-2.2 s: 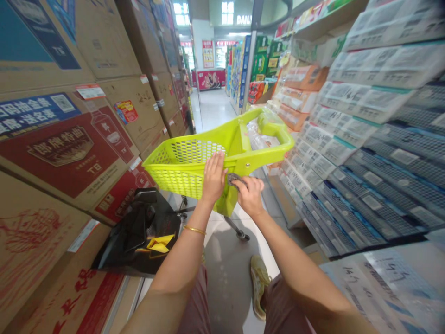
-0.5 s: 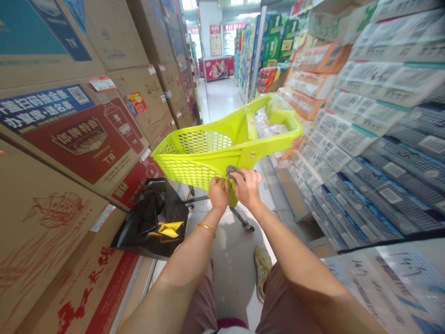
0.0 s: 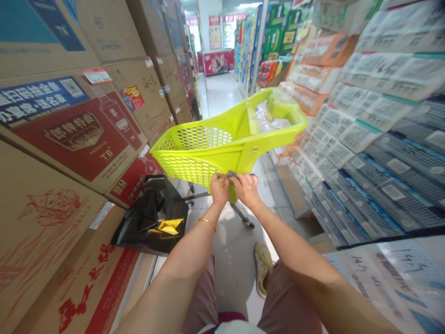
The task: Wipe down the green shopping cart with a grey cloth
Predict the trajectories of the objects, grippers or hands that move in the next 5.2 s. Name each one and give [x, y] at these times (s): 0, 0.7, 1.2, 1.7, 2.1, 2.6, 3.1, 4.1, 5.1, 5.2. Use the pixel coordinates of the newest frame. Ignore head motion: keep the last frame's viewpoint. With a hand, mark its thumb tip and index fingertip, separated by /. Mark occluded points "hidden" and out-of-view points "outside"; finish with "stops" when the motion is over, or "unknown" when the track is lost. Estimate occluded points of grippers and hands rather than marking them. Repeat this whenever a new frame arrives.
green shopping cart: [227, 151] [227, 150] [228, 150] [226, 151] [226, 151] [226, 152] [224, 151] [222, 151] [218, 147] [218, 146]
grey cloth: [232, 175] [231, 176] [237, 159] [231, 174] [230, 175] [239, 156] [233, 167] [228, 165] [233, 155] [234, 151]
left hand: [227, 177]/[228, 183] [228, 176]/[228, 183] [227, 175]/[227, 184] [227, 175]/[227, 183] [227, 176]/[227, 183] [227, 175]/[227, 183] [227, 176]/[227, 183] [227, 176]/[227, 183] [226, 154]/[228, 154] [226, 154]/[229, 153]
right hand: [235, 182]/[231, 179] [235, 183]/[232, 180] [240, 168]/[235, 162] [235, 180]/[231, 177] [234, 183]/[231, 180] [243, 165]/[238, 158] [237, 175]/[233, 170] [231, 173]/[228, 167] [236, 163]/[232, 156] [238, 158]/[235, 149]

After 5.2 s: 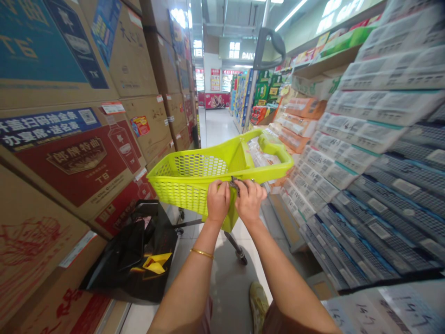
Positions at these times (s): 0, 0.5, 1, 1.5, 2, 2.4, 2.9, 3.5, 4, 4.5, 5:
green shopping cart: [220, 178] [219, 177] [220, 176] [220, 175] [218, 173] [216, 175] [223, 179] [227, 186] [224, 184] [223, 186] [228, 188]
grey cloth: [235, 184] [235, 191] [237, 191] [248, 172] [241, 184] [243, 172] [273, 177] [286, 181] [254, 184] [288, 183] [267, 191]
left hand: [227, 186]/[229, 185] [228, 181]/[229, 178] [231, 177]/[233, 174] [231, 176]/[234, 171] [233, 173]/[235, 171] [235, 171]/[241, 176] [246, 173]/[248, 186] [243, 178]/[245, 191] [243, 181]/[245, 193] [240, 182]/[238, 195] [227, 181]/[226, 194]
right hand: [239, 190]/[235, 182] [238, 199]/[233, 192] [238, 198]/[234, 193] [251, 181]/[249, 173] [246, 189]/[240, 181] [247, 177]/[245, 168] [279, 186]/[276, 174] [293, 193]/[286, 178] [254, 192]/[251, 180] [292, 191]/[289, 178] [270, 200]/[270, 184]

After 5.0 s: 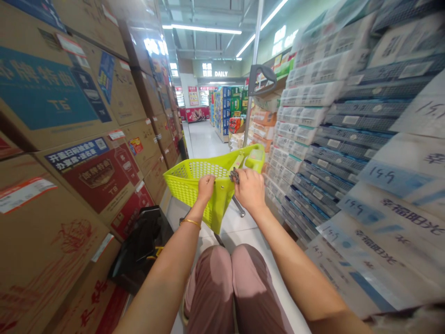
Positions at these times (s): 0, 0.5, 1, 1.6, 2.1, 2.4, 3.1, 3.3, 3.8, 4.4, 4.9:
grey cloth: [235, 175] [234, 170] [235, 174] [226, 179] [238, 169] [228, 176] [240, 167] [230, 174] [232, 167] [214, 173] [208, 174]
left hand: [213, 176]/[213, 185] [226, 169]/[231, 179] [223, 173]/[228, 184] [218, 171]/[223, 181] [220, 172]/[223, 184] [218, 171]/[224, 181] [220, 172]/[223, 183] [219, 172]/[223, 182] [216, 173]/[214, 184] [197, 175]/[194, 184] [202, 169]/[202, 178]
right hand: [237, 180]/[236, 171] [234, 173]/[233, 165] [232, 175]/[231, 174] [223, 179]/[223, 175] [238, 166]/[236, 167] [226, 173]/[225, 172] [239, 165]/[238, 166] [227, 173]/[226, 171] [230, 167]/[228, 170] [213, 172]/[213, 173] [207, 175]/[206, 172]

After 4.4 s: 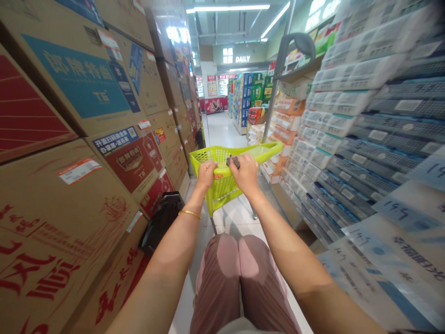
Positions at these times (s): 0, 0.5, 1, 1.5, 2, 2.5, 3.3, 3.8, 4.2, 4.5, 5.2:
grey cloth: [233, 161] [226, 162] [245, 153] [229, 161] [244, 155] [223, 163] [225, 163] [244, 155] [223, 163] [230, 159] [235, 157]
left hand: [216, 163]/[213, 172] [221, 157]/[220, 166] [228, 161]/[226, 170] [223, 162]/[222, 171] [218, 163]/[217, 173] [218, 163]/[217, 172] [218, 163]/[216, 172] [218, 164]/[216, 173] [217, 163]/[216, 173] [217, 164]/[214, 175] [204, 165]/[202, 176]
right hand: [232, 160]/[231, 162] [225, 164]/[225, 160] [247, 154]/[244, 153] [227, 162]/[226, 160] [244, 157]/[242, 154] [222, 165]/[221, 162] [226, 163]/[225, 161] [242, 155]/[242, 153] [223, 165]/[221, 160] [231, 160]/[230, 157] [236, 159]/[235, 156]

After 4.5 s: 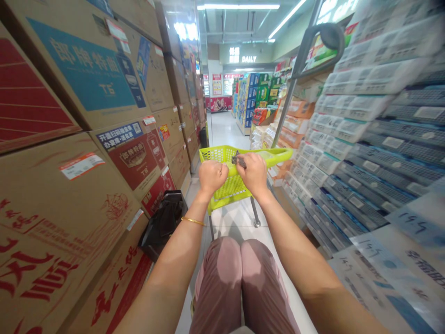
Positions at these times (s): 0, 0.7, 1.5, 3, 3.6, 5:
grey cloth: [238, 161] [244, 158] [232, 160] [232, 161] [242, 160] [261, 160]
left hand: [224, 165]/[221, 176] [211, 165]/[208, 177] [223, 160]/[219, 169] [225, 159]/[220, 169] [225, 160]/[220, 169] [221, 160]/[216, 169]
right hand: [239, 162]/[238, 158] [245, 161]/[243, 158] [233, 164]/[231, 160] [230, 163]/[232, 160] [241, 161]/[241, 159] [261, 163]/[260, 158]

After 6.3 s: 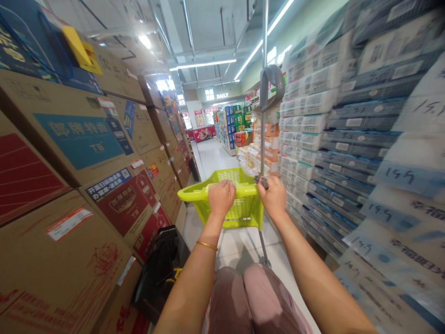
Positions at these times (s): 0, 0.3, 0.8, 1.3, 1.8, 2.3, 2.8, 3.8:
green shopping cart: [228, 198] [227, 197] [225, 197] [224, 196] stops
grey cloth: [261, 181] [243, 186] [258, 180] [235, 185] [253, 177] [242, 180] [234, 183] [237, 179]
left hand: [232, 183]/[232, 186] [231, 184]/[232, 188] [228, 184]/[228, 186] [227, 183]/[227, 185] [227, 181]/[227, 186] [224, 181]/[225, 185] [227, 181]/[228, 186] [211, 181]/[215, 181]
right hand: [261, 183]/[260, 180] [242, 186]/[242, 183] [258, 182]/[256, 179] [233, 187]/[233, 182] [252, 179]/[251, 176] [242, 183]/[241, 179] [236, 185]/[235, 179] [237, 182]/[236, 182]

